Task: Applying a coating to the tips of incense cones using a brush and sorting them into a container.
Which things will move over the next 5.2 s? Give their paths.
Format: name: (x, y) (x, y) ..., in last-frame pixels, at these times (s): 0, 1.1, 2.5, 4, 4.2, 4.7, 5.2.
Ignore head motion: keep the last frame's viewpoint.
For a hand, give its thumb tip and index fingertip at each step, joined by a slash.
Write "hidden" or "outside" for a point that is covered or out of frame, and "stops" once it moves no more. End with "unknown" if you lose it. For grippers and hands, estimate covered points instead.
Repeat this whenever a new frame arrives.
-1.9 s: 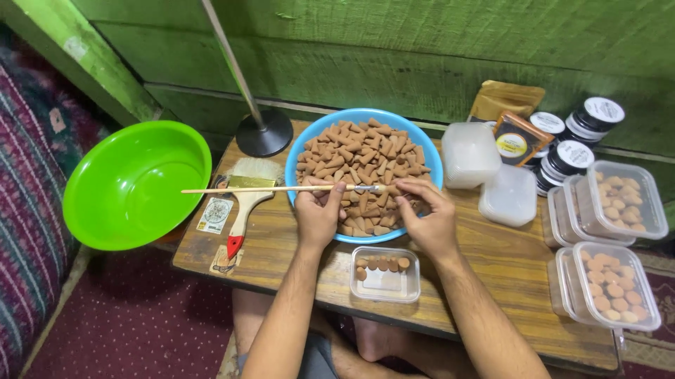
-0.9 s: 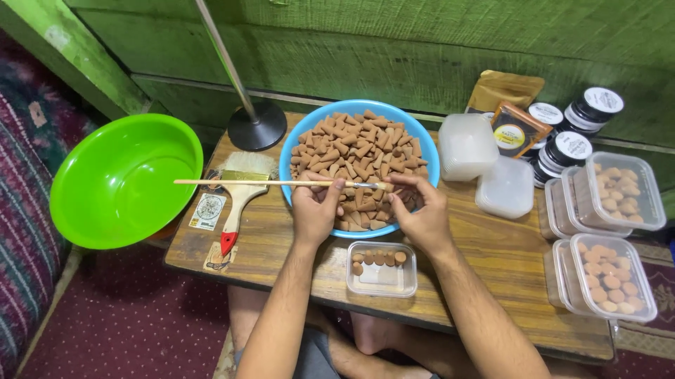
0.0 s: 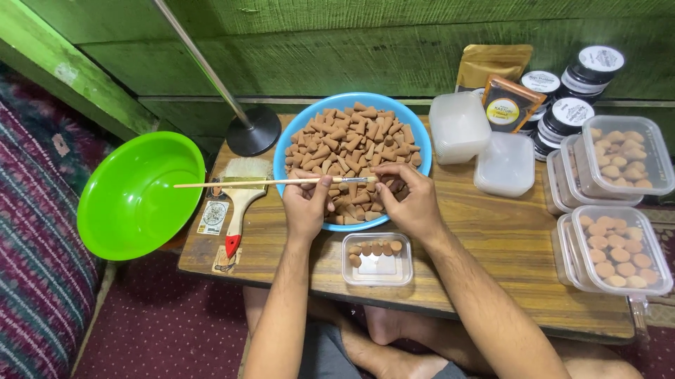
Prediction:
right hand: (379, 187)/(374, 173) (375, 183)/(373, 174) (382, 179)/(379, 173) (383, 184)/(383, 158) (379, 187)/(378, 165) stops

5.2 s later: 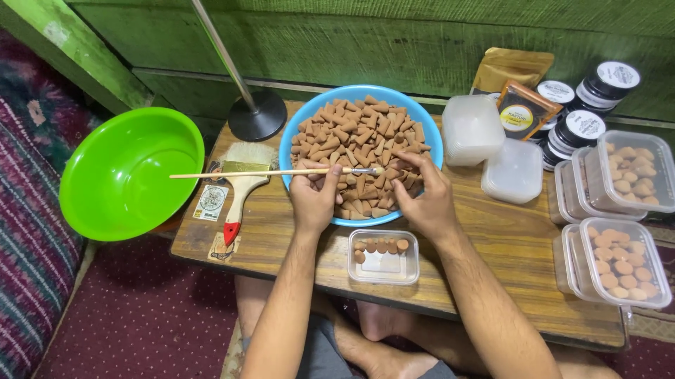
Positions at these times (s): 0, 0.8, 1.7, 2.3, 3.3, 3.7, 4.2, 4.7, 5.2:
right hand: (393, 181)/(396, 154) (395, 178)/(399, 162) (394, 175)/(396, 159) (400, 171)/(403, 158) (394, 177)/(393, 168) (394, 175)/(397, 163) (395, 173)/(395, 173) (390, 180)/(389, 170) (389, 184)/(383, 172)

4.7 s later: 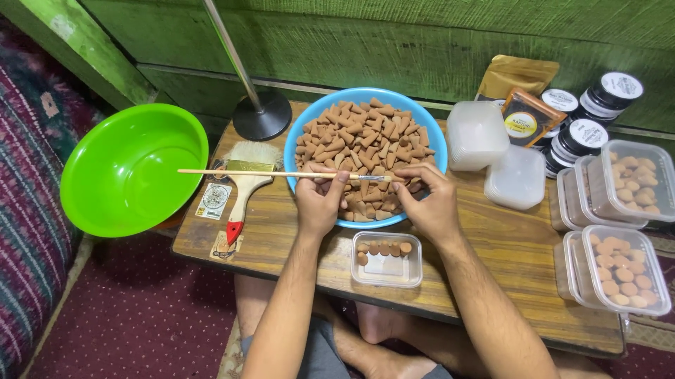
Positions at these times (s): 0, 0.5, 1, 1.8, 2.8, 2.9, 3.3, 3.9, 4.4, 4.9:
right hand: (395, 184)/(395, 174) (394, 188)/(389, 176) (406, 180)/(413, 173) (395, 186)/(393, 167) (391, 187)/(391, 168) (393, 186)/(393, 166) (392, 185)/(391, 167) (392, 184)/(393, 161) (388, 188)/(391, 167) (393, 187)/(390, 169)

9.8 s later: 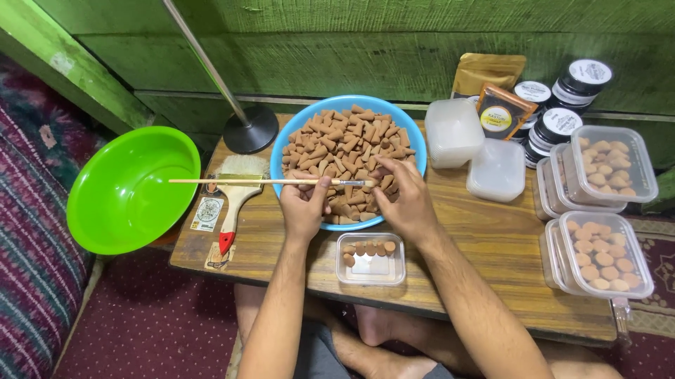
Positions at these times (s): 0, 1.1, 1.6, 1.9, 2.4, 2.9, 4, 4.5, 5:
right hand: (376, 190)/(375, 159) (377, 182)/(378, 164) (380, 179)/(378, 168) (373, 191)/(371, 170) (379, 185)/(374, 174) (382, 182)/(378, 172) (375, 188)/(375, 161) (375, 186)/(380, 162) (379, 179)/(378, 166)

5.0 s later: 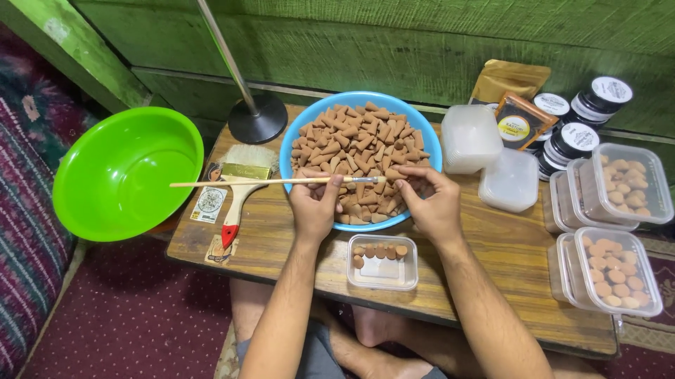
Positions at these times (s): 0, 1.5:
thin wooden paintbrush: (277, 181) (277, 236)
left hand: (338, 177)/(328, 177) (344, 213)/(332, 216)
right hand: (396, 182)/(398, 169) (387, 272)/(380, 268)

